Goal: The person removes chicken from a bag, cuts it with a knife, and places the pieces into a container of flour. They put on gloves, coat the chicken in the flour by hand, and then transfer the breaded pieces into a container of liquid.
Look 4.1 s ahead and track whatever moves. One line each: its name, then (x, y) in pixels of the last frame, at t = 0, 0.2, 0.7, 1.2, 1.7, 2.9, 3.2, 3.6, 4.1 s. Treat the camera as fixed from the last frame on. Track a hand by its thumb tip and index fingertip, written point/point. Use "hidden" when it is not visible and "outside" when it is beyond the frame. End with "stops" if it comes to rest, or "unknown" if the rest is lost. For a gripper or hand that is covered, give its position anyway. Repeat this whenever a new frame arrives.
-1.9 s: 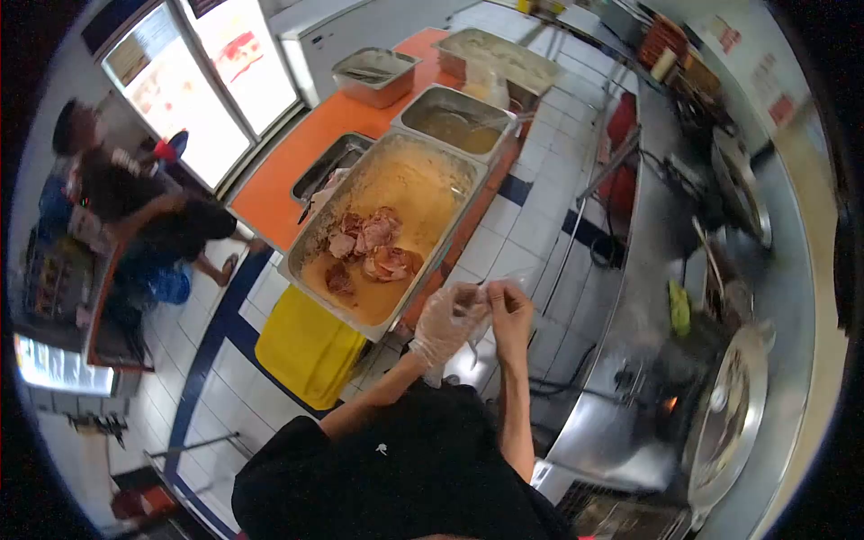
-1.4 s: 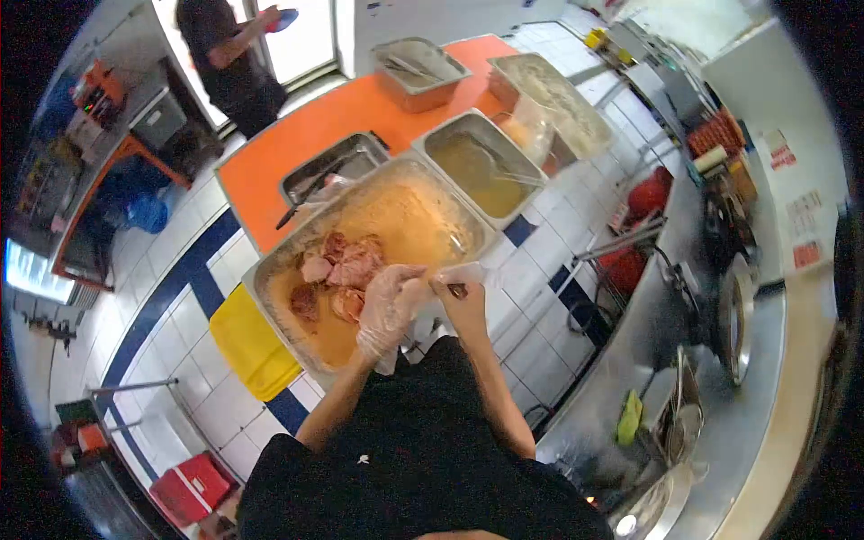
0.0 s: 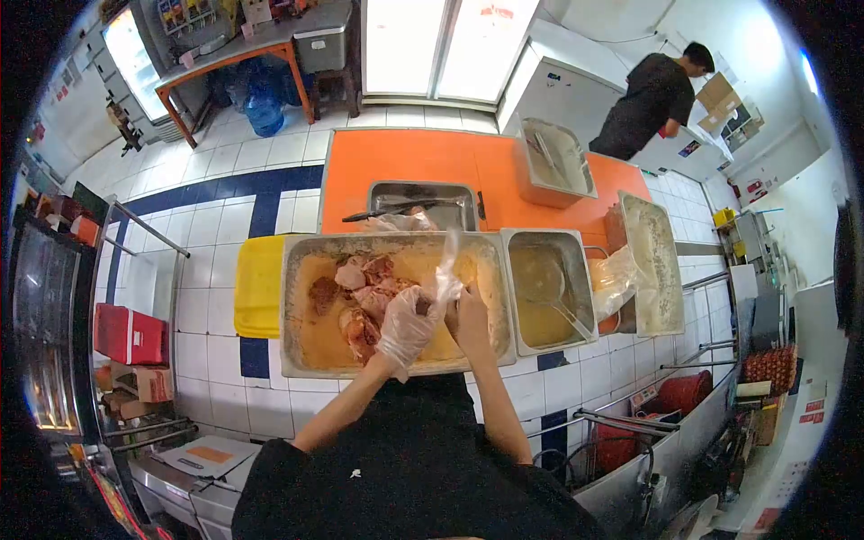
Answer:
pink chicken piece: (379, 298) (379, 298) (379, 298) (379, 298) (379, 298) (379, 298) (379, 298) (385, 293) (406, 303)
left hand: (441, 304)/(432, 304) (437, 315)/(437, 306) (440, 312)/(435, 306) (437, 306)/(433, 304) (435, 329)/(428, 328) (445, 325)/(437, 320) (455, 335)/(447, 335) (406, 318)/(399, 309) (393, 316)/(403, 301)
right hand: (455, 298)/(452, 284) (447, 280)/(439, 275) (442, 281)/(427, 283) (442, 275)/(421, 275) (440, 294)/(426, 285) (442, 295)/(438, 275) (419, 303)/(413, 282) (474, 287)/(455, 288) (421, 287)/(403, 294)

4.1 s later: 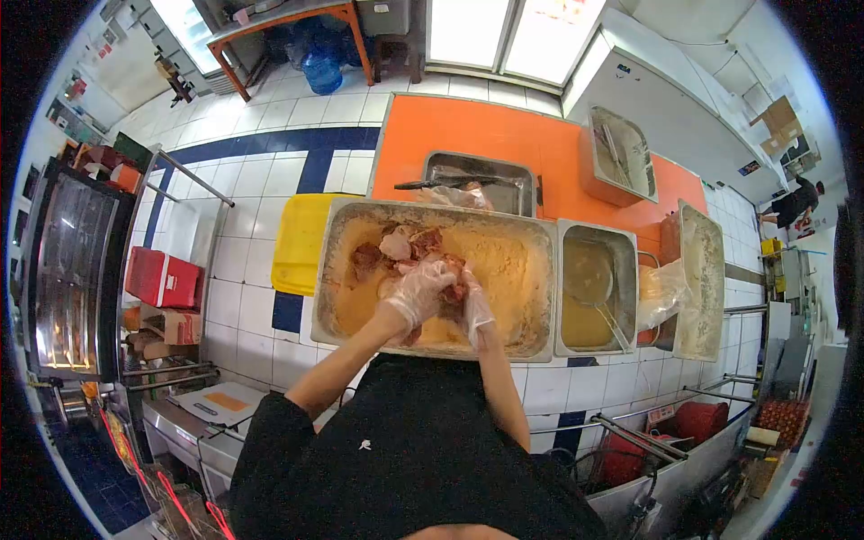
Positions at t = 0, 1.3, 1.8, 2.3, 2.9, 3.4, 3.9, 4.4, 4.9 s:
pink chicken piece: (450, 281) (455, 289) (452, 291) (455, 311) (472, 308) hidden hidden hidden hidden
pinkish brown chicken piece: hidden hidden (404, 274) (404, 274) (440, 276) (453, 291) (472, 295) (478, 287) (469, 293)
left hand: (434, 294)/(448, 281) (457, 270)/(458, 283) (456, 274)/(446, 280) (467, 297)/(459, 303) (424, 287)/(426, 277) (448, 268)/(448, 276) (462, 279)/(471, 277) (465, 263)/(466, 271) (462, 272)/(477, 278)
right hand: (468, 268)/(448, 271) (450, 296)/(461, 279) (445, 303)/(456, 291) (448, 311)/(458, 302) (480, 290)/(472, 294) (461, 284)/(467, 285) (460, 301)/(474, 285) (470, 287)/(490, 275) (473, 289)/(483, 282)

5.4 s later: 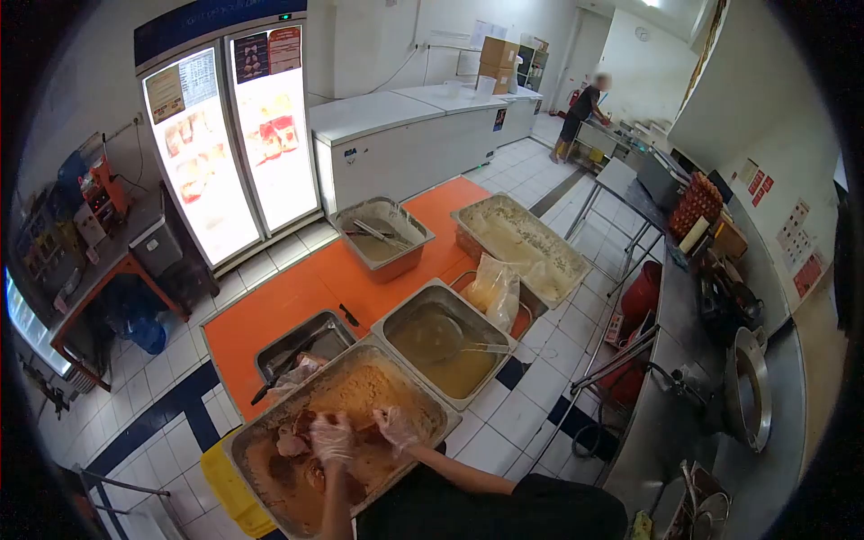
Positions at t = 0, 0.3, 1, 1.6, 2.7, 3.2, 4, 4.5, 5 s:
red mottled chicken piece: (308, 423) (308, 423) (342, 421) (344, 431) (342, 434) (341, 434) (330, 439) stops
left hand: (339, 413)/(332, 421) (309, 438)/(298, 439) (332, 417)/(326, 415) (324, 424)/(341, 434) (330, 430)/(344, 429) (328, 434)/(345, 433) (287, 443)/(284, 451) (295, 439)/(292, 439) (294, 436)/(293, 438)
right hand: (376, 423)/(378, 413) (379, 410)/(386, 408) (347, 429)/(355, 424) (360, 445)/(363, 431) (357, 448)/(357, 438) (364, 449)/(352, 432) (387, 413)/(392, 403) (368, 432)/(372, 432) (350, 440)/(354, 441)

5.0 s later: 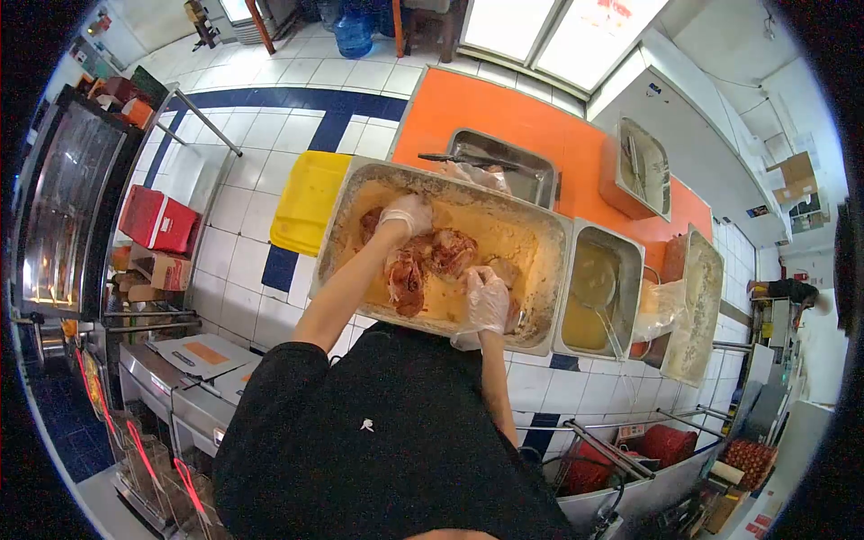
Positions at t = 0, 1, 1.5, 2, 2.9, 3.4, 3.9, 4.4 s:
pale pink chicken piece: (420, 213) (494, 280) (495, 282) (494, 282) (499, 313) stops
red mottled chicken piece: (451, 251) (451, 251) (451, 251) (451, 251) (488, 247) (482, 257) (469, 253) (453, 251)
left hand: (424, 214)/(418, 215) (487, 268)/(487, 274) (484, 259)/(488, 282) (480, 238)/(471, 255) (489, 245)/(482, 236) (495, 238)/(477, 256) (474, 262)/(469, 261) (380, 230)/(373, 217)
right hand: (473, 271)/(470, 275) (489, 275)/(499, 272) (487, 293)/(497, 293) (500, 282)/(511, 273) (487, 256)/(486, 250) (481, 276)/(482, 260) (477, 284)/(472, 278) (515, 297)/(517, 292)

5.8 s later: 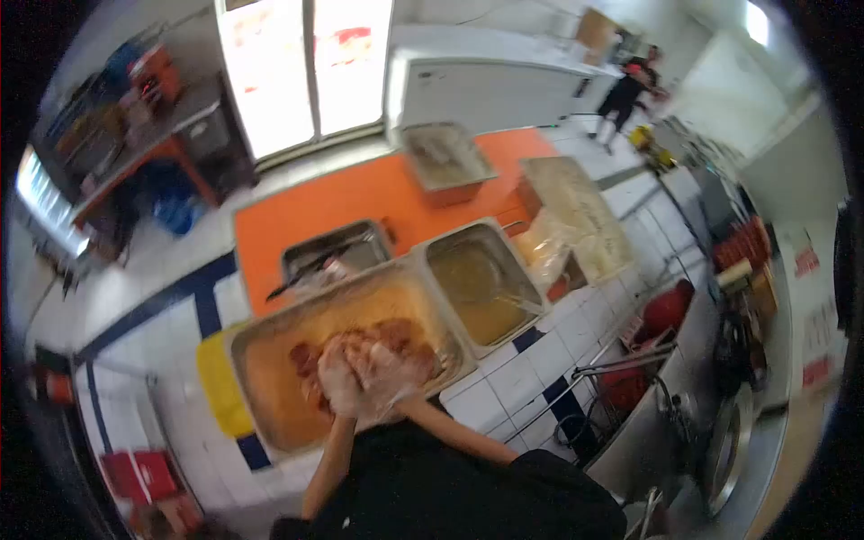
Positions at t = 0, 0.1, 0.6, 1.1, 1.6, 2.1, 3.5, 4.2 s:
small dark red chicken piece: (354, 354) (360, 352) (397, 364) (379, 377) (379, 377) hidden hidden hidden
long red and white chicken piece: (327, 396) (327, 396) (327, 396) (326, 394) (322, 389) (340, 378) (357, 351) (361, 356)
left hand: (344, 347)/(351, 348) (350, 352)/(344, 345) (379, 361)/(382, 368) (321, 396)/(294, 391) (303, 371)/(297, 373) (321, 372)/(314, 367) (372, 391)/(360, 363) (351, 389)/(337, 379)
right hand: (363, 364)/(359, 347) (377, 363)/(371, 347) (399, 354)/(389, 360) (414, 340)/(421, 337) (326, 400)/(324, 384) (365, 366)/(360, 347) (371, 373)/(376, 355) (379, 386)/(370, 375)

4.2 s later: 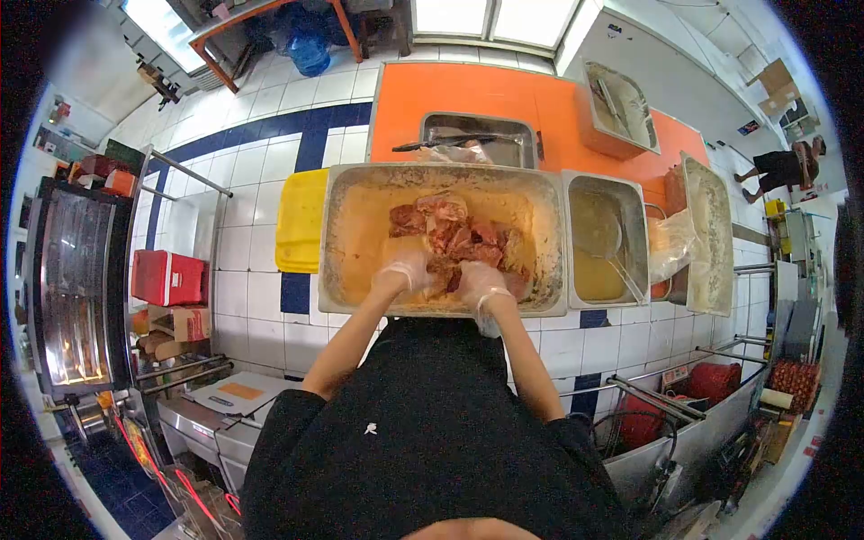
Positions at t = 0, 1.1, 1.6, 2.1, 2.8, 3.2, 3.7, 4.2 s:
left hand: (438, 273)/(428, 257) (376, 254)/(376, 252) (393, 223)/(390, 226) (438, 215)/(433, 219) (449, 234)/(441, 231) (433, 217)/(428, 224) (432, 242)/(416, 242) (454, 240)/(443, 241)
right hand: (468, 283)/(464, 269) (490, 231)/(504, 219) (490, 221)/(509, 235) (471, 241)/(469, 224) (497, 241)/(499, 244) (475, 222)/(478, 213) (494, 238)/(508, 230) (501, 224)/(494, 228)

